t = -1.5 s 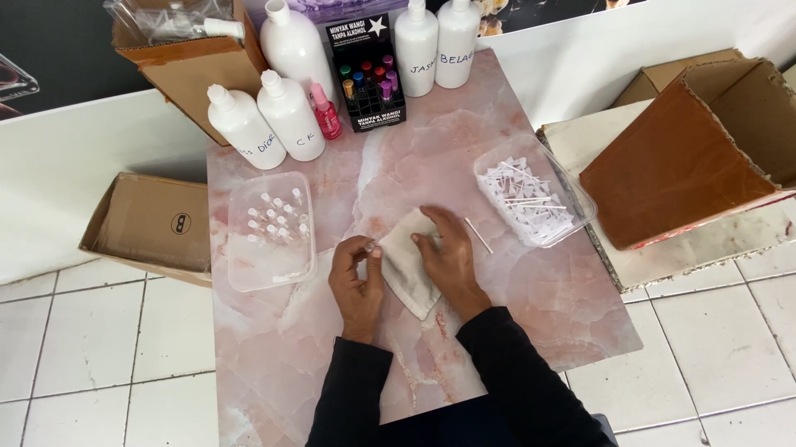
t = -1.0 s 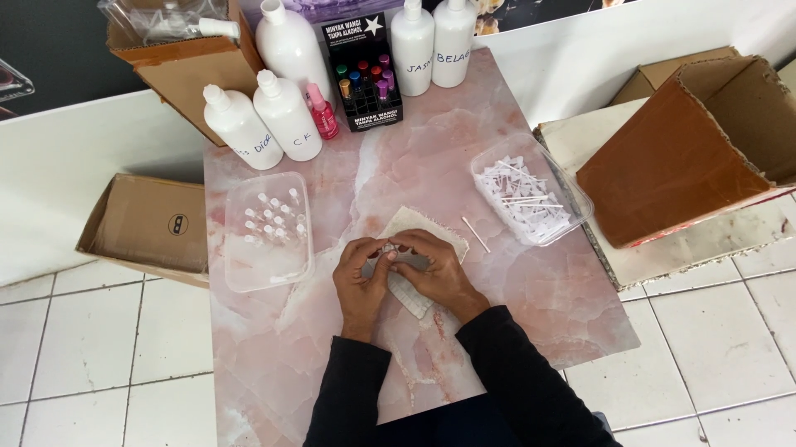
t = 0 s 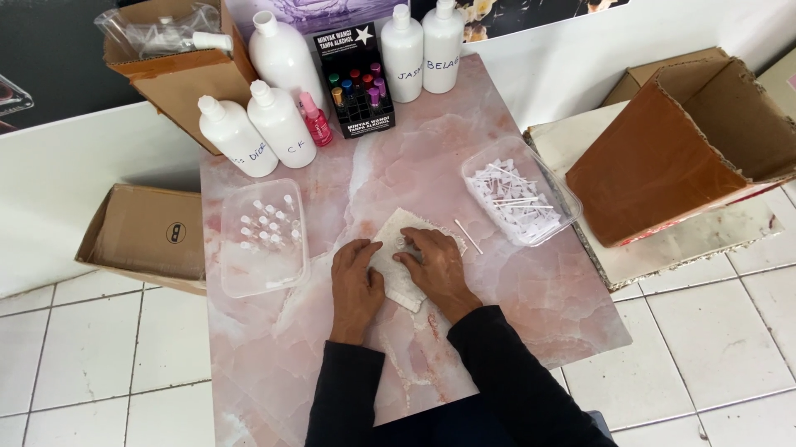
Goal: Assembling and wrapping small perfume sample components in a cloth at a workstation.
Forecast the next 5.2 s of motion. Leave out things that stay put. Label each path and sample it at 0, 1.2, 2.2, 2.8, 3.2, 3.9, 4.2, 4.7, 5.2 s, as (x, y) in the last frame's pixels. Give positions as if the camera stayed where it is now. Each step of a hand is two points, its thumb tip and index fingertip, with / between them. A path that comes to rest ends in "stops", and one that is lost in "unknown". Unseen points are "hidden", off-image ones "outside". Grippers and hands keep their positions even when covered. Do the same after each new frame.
small white vial cap: hidden hidden hidden (516, 180) (499, 177) (406, 222) (394, 227) (384, 232) (382, 234)
left hand: (372, 270)/(380, 245) (371, 254)/(382, 243) (500, 223)/(502, 215) (468, 194)/(480, 185) (381, 221)/(386, 208) (391, 275)/(376, 231) (393, 253)/(376, 229) (399, 252)/(386, 238) (395, 253)/(381, 231)
right hand: (398, 254)/(401, 232) (423, 254)/(421, 239) (525, 195)/(513, 198) (519, 182)/(523, 165) (501, 166)/(503, 165) (404, 223)/(408, 209) (391, 229)/(392, 219) (387, 236)/(382, 230) (387, 240)/(381, 238)

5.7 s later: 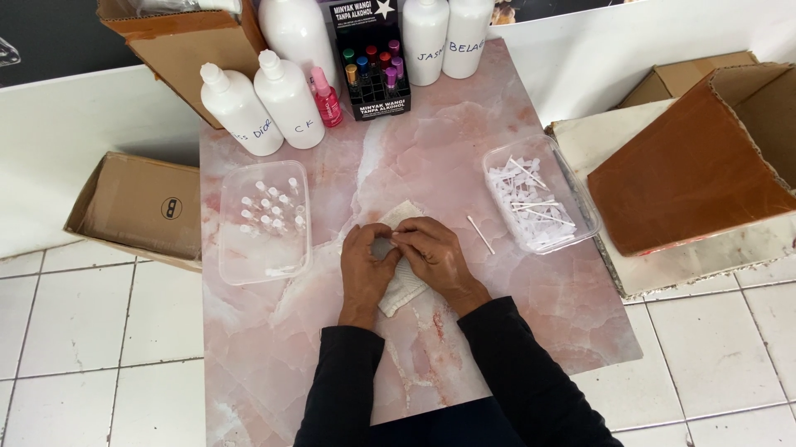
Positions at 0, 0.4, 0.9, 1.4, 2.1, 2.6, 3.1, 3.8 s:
small clear vial: (392, 242) (393, 242) (393, 241) (393, 240) (393, 222) (291, 215) (277, 233) (281, 228)
small white vial cap: (394, 233) hidden hidden hidden (388, 218) (281, 212) hidden hidden
left hand: (399, 248)/(390, 234) (400, 247)/(395, 233) (401, 245)/(396, 231) (401, 246)/(395, 230) (365, 247)/(365, 230) (227, 270)/(222, 261) (257, 257)/(258, 248) (276, 249)/(280, 241)
right hand: (394, 237)/(390, 238) (395, 235)/(393, 237) (394, 235)/(393, 235) (396, 239)/(392, 232) (385, 225)/(388, 220) (285, 226)/(276, 205) (279, 237)/(267, 231) (295, 240)/(288, 231)

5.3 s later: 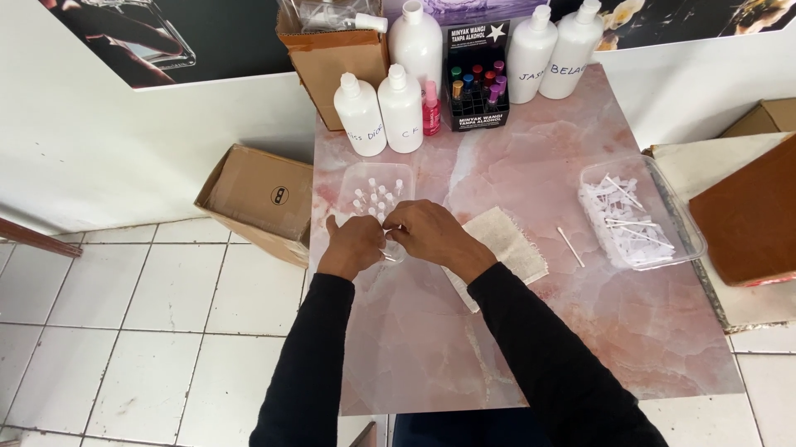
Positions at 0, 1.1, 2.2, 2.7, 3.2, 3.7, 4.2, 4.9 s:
left hand: (375, 248)/(377, 245) (392, 257)/(385, 243) (388, 254)/(384, 251) (386, 254)/(387, 252) (383, 262)/(385, 248) (369, 239)/(379, 235) (338, 221)/(324, 199) (338, 219)/(355, 201)
right hand: (394, 234)/(384, 231) (394, 233)/(386, 233) (392, 234)/(382, 232) (391, 236)/(382, 236) (391, 237)/(384, 237) (390, 238)/(387, 242) (363, 262)/(377, 272) (363, 270)/(375, 281)

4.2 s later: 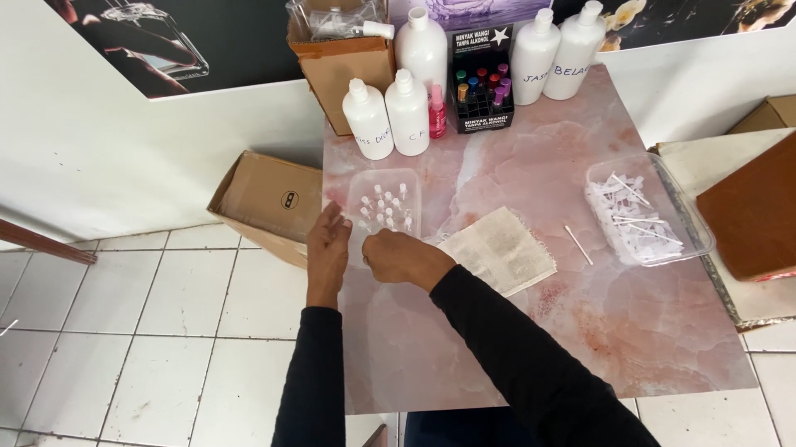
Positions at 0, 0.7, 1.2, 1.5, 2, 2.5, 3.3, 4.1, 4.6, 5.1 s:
small clear vial with white cap: hidden hidden (360, 266) (371, 250) (394, 215) hidden hidden hidden hidden hidden
left hand: (348, 224)/(333, 203) (347, 222)/(364, 204) (349, 224)/(366, 208) (348, 222)/(359, 206) (361, 203)/(360, 184) (584, 219)/(588, 215) outside outside outside outside
right hand: (372, 264)/(387, 273) (373, 272)/(385, 283) (358, 273)/(372, 276) (367, 274)/(367, 266) (403, 226)/(391, 225) (582, 221)/(573, 224) outside (777, 203)/(793, 218) outside outside

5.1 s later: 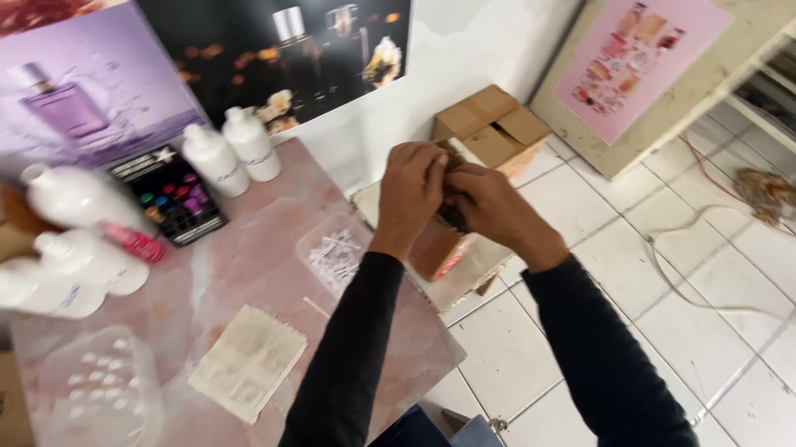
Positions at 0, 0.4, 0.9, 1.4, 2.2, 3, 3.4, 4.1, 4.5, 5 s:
small clear vial: hidden (456, 178) (287, 314) (254, 359) (239, 372) (245, 372) (246, 379) hidden hidden hidden
left hand: (443, 155)/(443, 154) (382, 200)/(390, 191) (258, 308)/(261, 301) (258, 372)/(249, 353) (249, 369)/(235, 359) (252, 370)/(242, 358) (257, 371)/(247, 359) (253, 373)/(248, 360) (245, 369)/(234, 356) (246, 373)/(236, 357)
right hand: (450, 199)/(446, 194) (460, 182)/(443, 168) (287, 325)/(269, 304) (252, 361)/(237, 351) (273, 345)/(284, 321) (275, 347)/(278, 341) (250, 368)/(243, 355) (242, 363)/(240, 355) (248, 359)/(238, 354) (245, 368)/(240, 357)

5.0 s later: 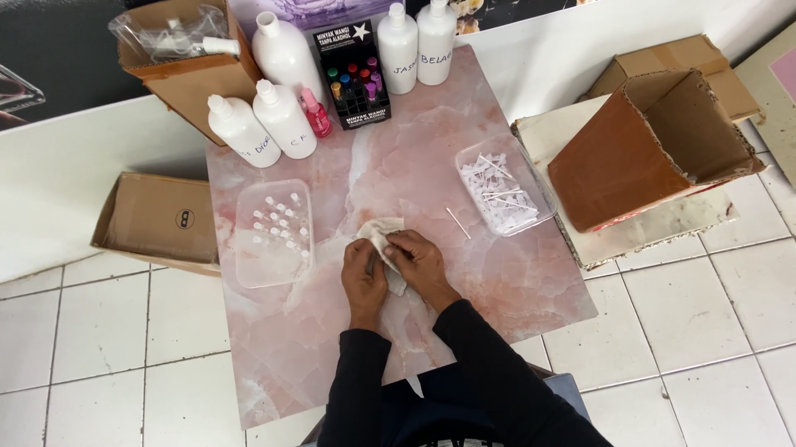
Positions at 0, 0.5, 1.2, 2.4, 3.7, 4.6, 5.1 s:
beige cloth: (386, 243) (386, 248) (391, 245) (397, 249) (395, 252) (395, 251) (409, 249)
small clear vial: hidden (375, 252) (392, 250) (390, 246) (384, 254) stops
right hand: (386, 250)/(383, 239) (392, 247)/(387, 245) (396, 249)/(395, 243) (416, 235)/(403, 239) (390, 255)/(390, 246) (398, 250)/(395, 254) (425, 234)/(423, 221)

